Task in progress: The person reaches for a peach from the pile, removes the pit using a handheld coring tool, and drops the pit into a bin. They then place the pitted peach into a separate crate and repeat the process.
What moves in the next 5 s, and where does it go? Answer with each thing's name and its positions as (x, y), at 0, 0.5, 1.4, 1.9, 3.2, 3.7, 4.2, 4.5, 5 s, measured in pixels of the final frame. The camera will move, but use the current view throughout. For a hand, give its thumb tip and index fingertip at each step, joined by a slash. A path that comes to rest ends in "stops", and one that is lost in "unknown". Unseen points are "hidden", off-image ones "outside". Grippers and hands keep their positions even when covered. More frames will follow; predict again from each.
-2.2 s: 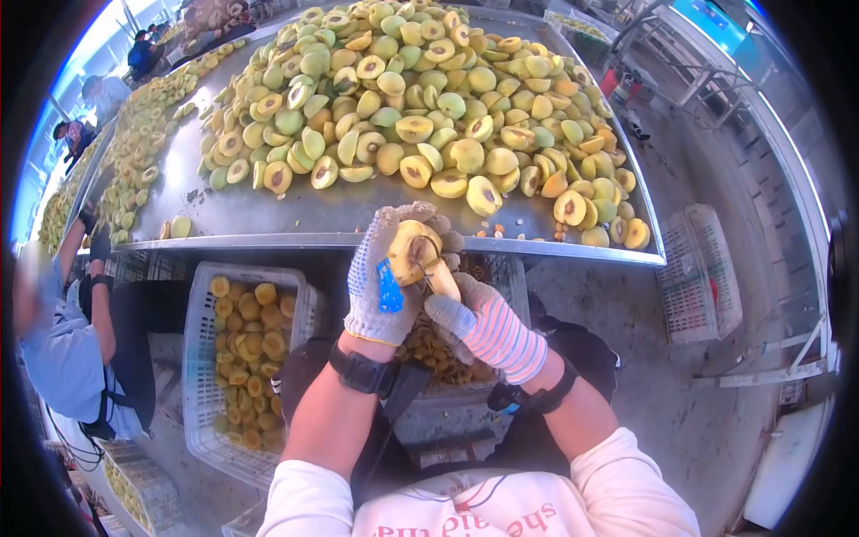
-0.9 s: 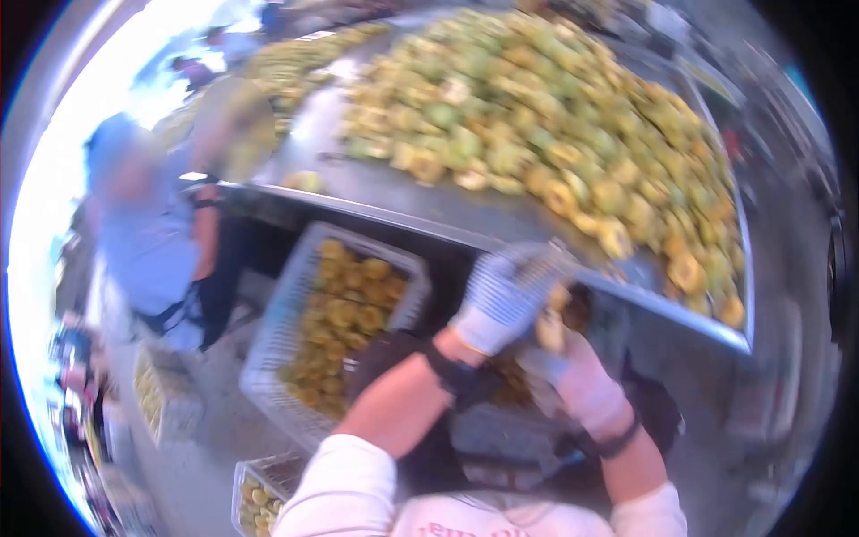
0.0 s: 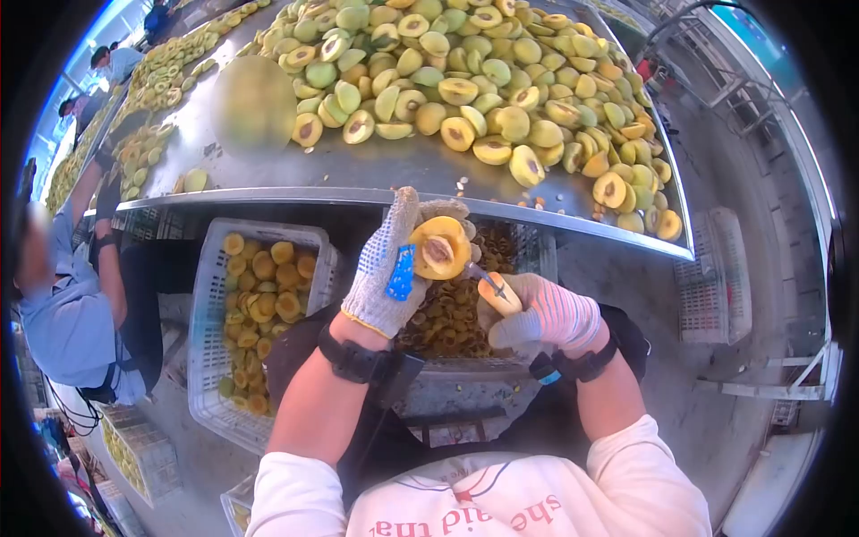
wooden-handled coring tool: (497, 290) (508, 269) (458, 120) (506, 185) (478, 271) (496, 283) (495, 303) (517, 306) (519, 310)
yellow peach half: (439, 248) (480, 292) hidden hidden hidden hidden hidden hidden hidden
yellow peach half: hidden hidden hidden (444, 220) (480, 232) (500, 246) (490, 263) (420, 259) hidden
left hand: (400, 192)/(456, 210) (484, 246)/(496, 256) (398, 207)/(392, 188) (412, 181)/(453, 182) (467, 186)/(484, 189) (504, 195)/(511, 213) (477, 191)/(503, 234) (377, 189)/(441, 218) (520, 290)/(522, 269)
right hand: (489, 340)/(488, 324) (491, 298)/(506, 270) (459, 153)/(468, 137) (470, 218)/(494, 188) (460, 298)/(470, 275) (478, 322)/(475, 314) (493, 352)/(492, 343) (516, 358)/(511, 346) (525, 329)/(532, 309)

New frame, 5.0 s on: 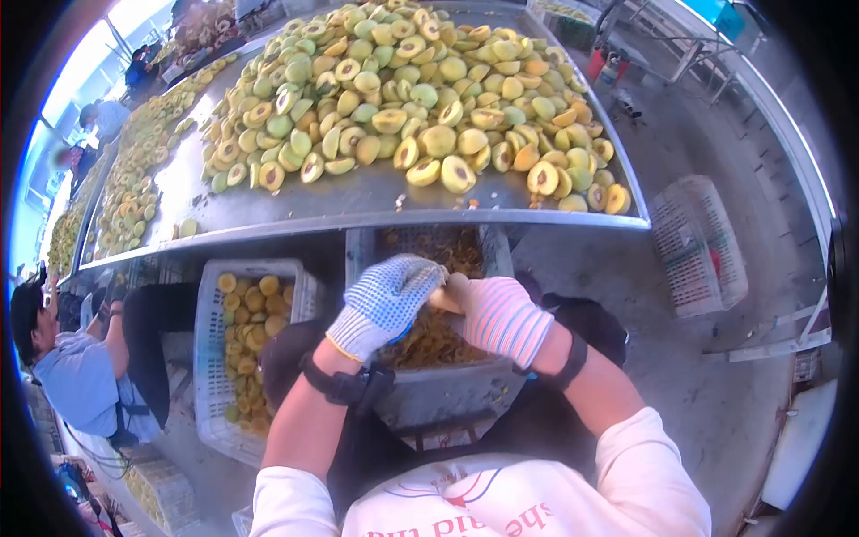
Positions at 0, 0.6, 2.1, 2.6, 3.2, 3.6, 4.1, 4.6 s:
wooden-handled coring tool: (444, 298) (404, 174) (418, 281) (413, 284) (454, 276) (488, 255) (430, 267) (409, 262)
pale yellow peach half: hidden hidden (429, 174) (429, 174) (429, 174) (435, 168) (405, 236) (386, 245)
left hand: (430, 277)/(433, 260) (357, 190)/(372, 188) (401, 206)/(418, 224) (373, 199)/(420, 226) (314, 199)/(309, 186) (436, 182)/(437, 165) (381, 203)/(401, 188) (357, 196)/(390, 197)
right hand: (453, 315)/(458, 297) (417, 173)/(419, 165) (402, 310)/(410, 307) (409, 320)/(418, 327) (455, 303)/(470, 285) (479, 277)/(489, 266) (418, 291)/(434, 267) (424, 280)/(432, 268)

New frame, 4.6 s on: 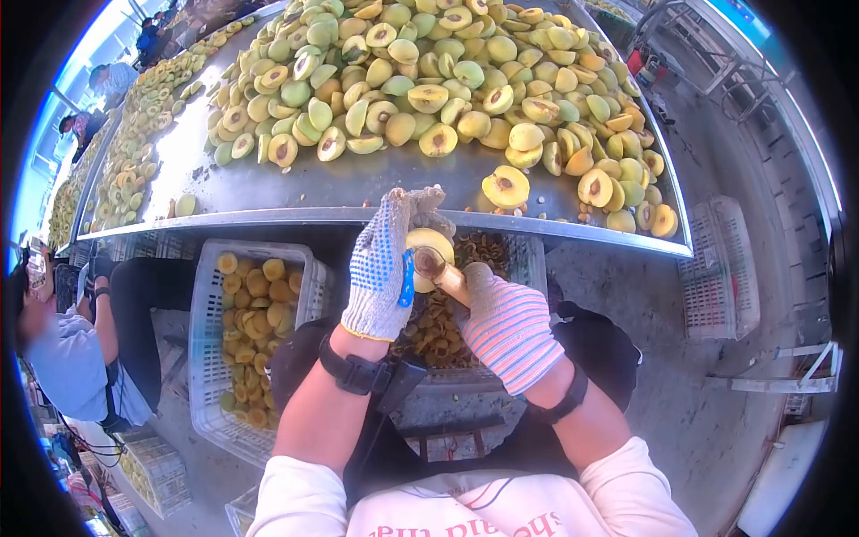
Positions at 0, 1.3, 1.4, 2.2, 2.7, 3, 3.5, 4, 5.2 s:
wooden-handled coring tool: (450, 278) (460, 283) (459, 285) (460, 282) (449, 286) (459, 287) (470, 308) (505, 299) (474, 18)
pale yellow peach half: (427, 259) (441, 264) (440, 267) (433, 259) (431, 258) (439, 252) (473, 268) (451, 251) hidden
heap of peach halves: (427, 83) (427, 83) (427, 83) (427, 83) (427, 83) (427, 83) (427, 83) (427, 83) (384, 73)
left hand: (396, 195)/(436, 199) (409, 206)/(447, 216) (411, 206)/(447, 217) (399, 209)/(428, 224) (406, 219)/(414, 221) (412, 214)/(430, 212) (476, 231)/(479, 239) (405, 194)/(466, 210) (254, 90)/(251, 91)
right hand: (465, 302)/(476, 288) (472, 309)/(482, 293) (471, 311)/(484, 294) (449, 312)/(471, 298) (430, 317)/(445, 301) (437, 330)/(437, 319) (440, 348)/(451, 335) (490, 346)/(499, 334) (476, 32)/(481, 18)

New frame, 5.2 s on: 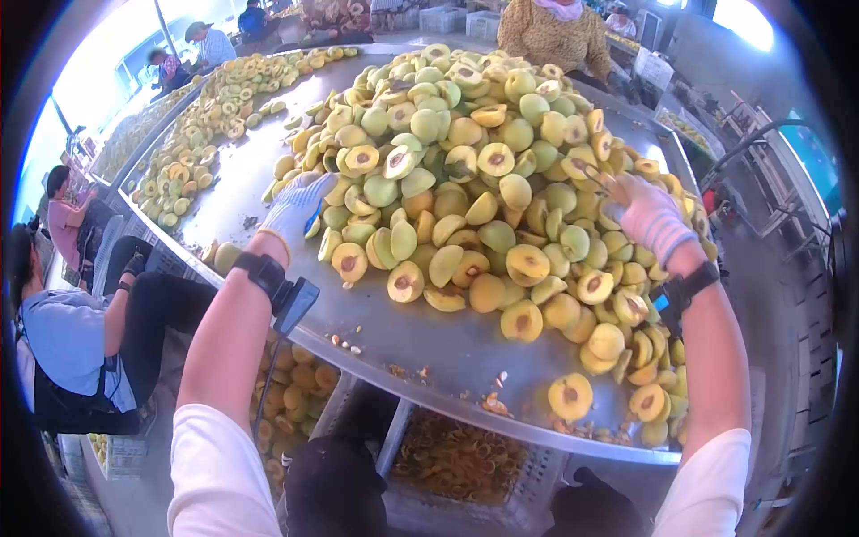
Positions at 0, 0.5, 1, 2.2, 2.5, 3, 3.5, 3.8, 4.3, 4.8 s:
wooden-handled coring tool: (607, 185) (526, 132) (528, 243) (619, 230) (608, 306) (556, 297) (470, 283) (454, 385) (490, 487) (482, 494)
heap of peach halves: (476, 181) (453, 194) (494, 224) (515, 243) (514, 243) (522, 255) stops
yellow-green peach half: hidden hidden hidden hidden hidden (465, 321) (434, 322) (399, 467) (483, 529) (480, 525)
left hand: (335, 185)/(332, 177) (381, 154)/(361, 142) (451, 262)/(451, 224) (482, 239)/(474, 206) (448, 261)/(434, 223) (375, 455)/(392, 425) (416, 449)/(429, 414) (363, 415)/(401, 388) (456, 459)/(514, 456) (459, 461)/(504, 460)
right hand: (605, 208)/(613, 186) (527, 146)/(528, 132) (535, 268)/(521, 244) (617, 253)/(618, 235) (613, 325)/(611, 303) (538, 334)/(567, 305) (451, 309)/(481, 277) (416, 438)/(441, 388) (471, 510)/(501, 485) (465, 513)/(488, 493)

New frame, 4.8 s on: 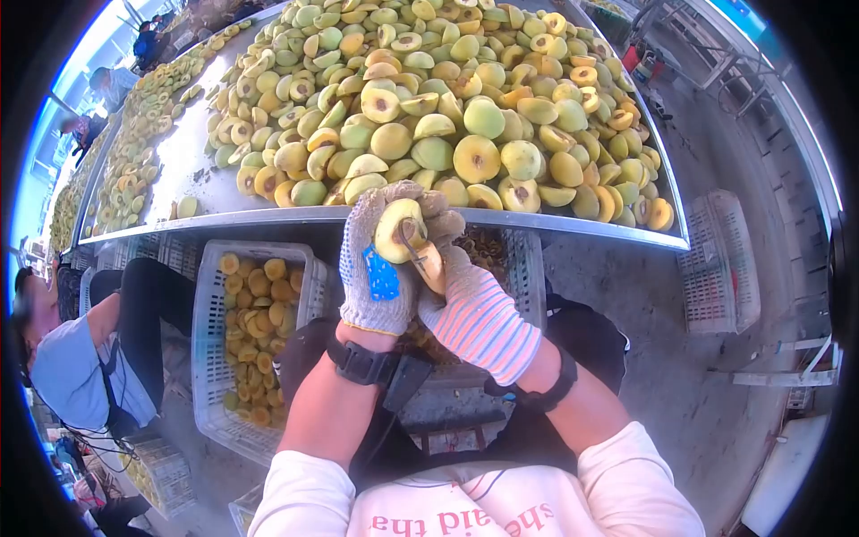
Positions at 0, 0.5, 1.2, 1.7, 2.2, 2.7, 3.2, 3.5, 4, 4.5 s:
wooden-handled coring tool: (428, 263) (430, 277) (490, 287) (499, 271) (445, 260) (440, 249) (436, 272) (431, 281) (470, 295) (484, 299)
yellow-green peach half: (399, 231) (422, 236) (416, 265) hidden hidden hidden hidden hidden hidden hidden
pale green peach half: (366, 168) (366, 168) (366, 168) (363, 162) (387, 213) (401, 229) (419, 239) (426, 240) (408, 248) hidden
left hand: (372, 196)/(414, 188) (392, 190)/(424, 194) (368, 201)/(427, 216) (381, 193)/(364, 153) (359, 211)/(375, 184) (367, 194)/(398, 187) (388, 208)/(404, 196) (410, 210)/(422, 206) (377, 194)/(419, 205) (323, 174)/(294, 165)
right hand: (421, 291)/(435, 261) (405, 307)/(413, 279) (482, 330)/(489, 303) (491, 307)/(507, 281) (425, 296)/(446, 268) (414, 278)/(441, 252) (422, 294)/(437, 271) (412, 316)/(419, 292) (466, 350)/(463, 339) (493, 323)/(502, 299)

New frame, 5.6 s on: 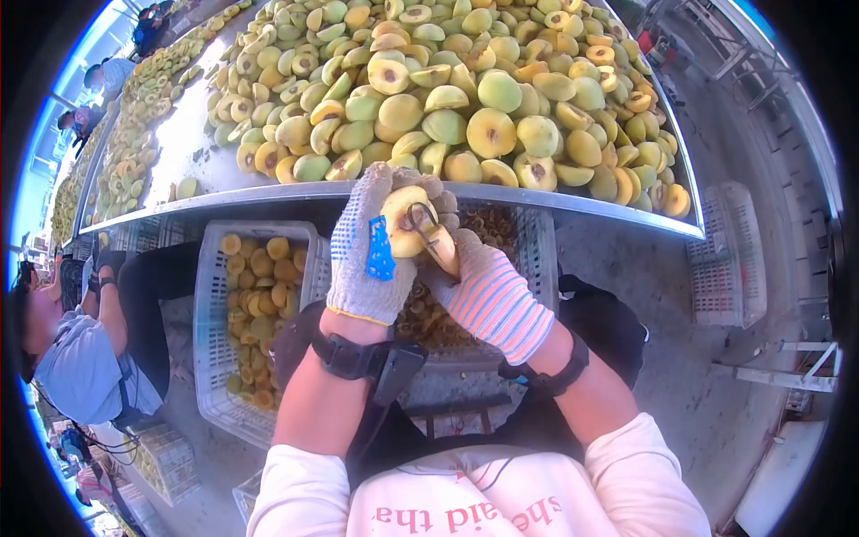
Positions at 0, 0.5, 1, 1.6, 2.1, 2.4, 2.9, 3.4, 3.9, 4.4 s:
wooden-handled coring tool: (438, 243) (441, 264) (507, 287) (467, 288) (479, 294) (515, 271) (467, 279) (465, 250) (493, 255) (493, 281)
blemished yellow peach half: (407, 222) (422, 226) (445, 229) (432, 285) (461, 288) (442, 271) (431, 278) (429, 261) (456, 263) (445, 263)
left hand: (376, 172)/(410, 177) (388, 179)/(426, 186) (403, 167)/(460, 185) (400, 210)/(445, 232) (462, 233)/(473, 244) (428, 220)/(455, 222) (443, 233)/(451, 243) (413, 216)/(429, 221) (441, 227)/(445, 228) (427, 223)/(437, 218)
right hand: (426, 277)/(444, 253) (425, 308)/(427, 294) (501, 341)/(500, 331) (485, 313)/(494, 288) (503, 312)/(508, 296) (511, 295)/(528, 271) (491, 291)/(479, 256) (498, 273)/(487, 231) (513, 279)/(504, 246) (496, 297)/(493, 267)

